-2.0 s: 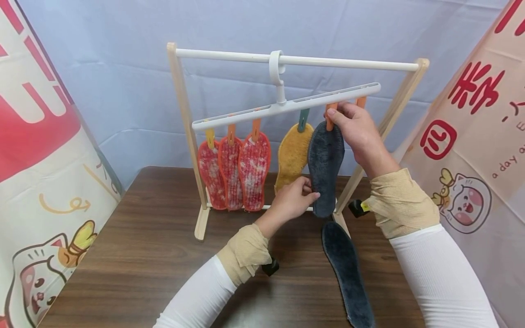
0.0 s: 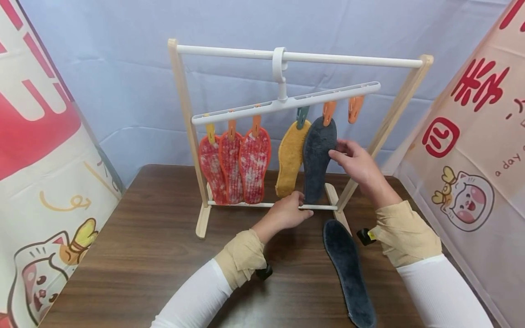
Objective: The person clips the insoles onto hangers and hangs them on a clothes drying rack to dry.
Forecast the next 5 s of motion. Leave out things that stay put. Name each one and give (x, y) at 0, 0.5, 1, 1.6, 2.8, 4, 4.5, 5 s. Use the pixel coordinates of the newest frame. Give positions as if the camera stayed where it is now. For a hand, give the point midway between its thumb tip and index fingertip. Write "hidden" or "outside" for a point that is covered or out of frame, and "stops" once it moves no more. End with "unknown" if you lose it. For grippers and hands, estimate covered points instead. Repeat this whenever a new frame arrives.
dark gray insole: (349, 270) (349, 270) (349, 270) (349, 270) (349, 271) (349, 266) (345, 263) (340, 257)
left hand: (314, 204) (323, 226) (328, 240) (333, 252) (346, 278) (345, 287) (337, 278) (339, 274)
right hand: (340, 144) (341, 169) (344, 185) (346, 206) (356, 229) (354, 236) (353, 234) (352, 232)

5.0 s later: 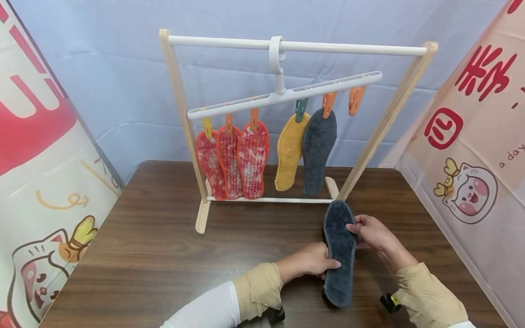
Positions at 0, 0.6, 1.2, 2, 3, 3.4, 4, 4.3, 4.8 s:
dark gray insole: (340, 251) (339, 246) (337, 235) (340, 227) (341, 217) (341, 212) (342, 204) (343, 201) (344, 195)
left hand: (340, 269) (340, 260) (338, 246) (339, 236) (341, 226) (341, 223) (342, 215) (344, 212) (346, 205)
right hand: (352, 226) (351, 219) (351, 209) (352, 199) (354, 189) (355, 185) (357, 177) (358, 174) (358, 168)

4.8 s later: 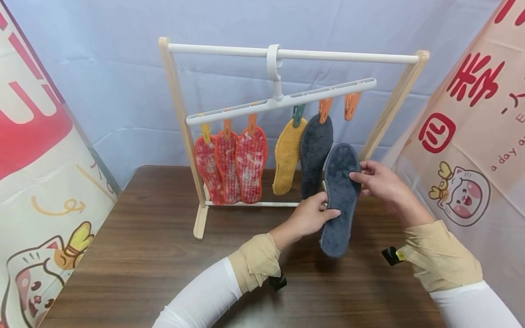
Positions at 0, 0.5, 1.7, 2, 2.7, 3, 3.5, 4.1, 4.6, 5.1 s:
dark gray insole: (341, 199) (342, 194) (340, 184) (342, 183) (343, 180) (343, 179) (343, 177) (343, 175) stops
left hand: (343, 209) (344, 205) (341, 198) (341, 197) (339, 195) (338, 194) (338, 193) (337, 192) (337, 193) (338, 189)
right hand: (355, 172) (356, 163) (356, 137) (356, 128) (356, 110) (357, 104) (355, 99) (348, 103) (352, 102) (351, 100)

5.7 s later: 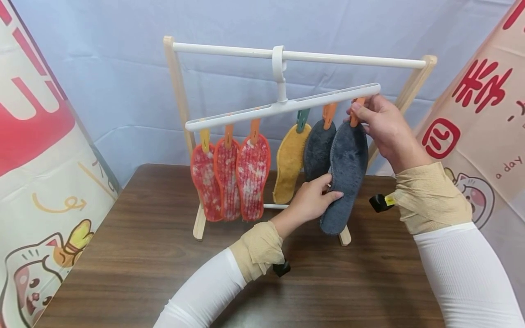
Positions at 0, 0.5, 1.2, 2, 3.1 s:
dark gray insole: (347, 177) (349, 174) (351, 167) (349, 164) (343, 170)
left hand: (340, 193) (345, 190) (346, 191) (343, 182) (328, 200)
right hand: (357, 104) (357, 104) (358, 105) (357, 105) (355, 117)

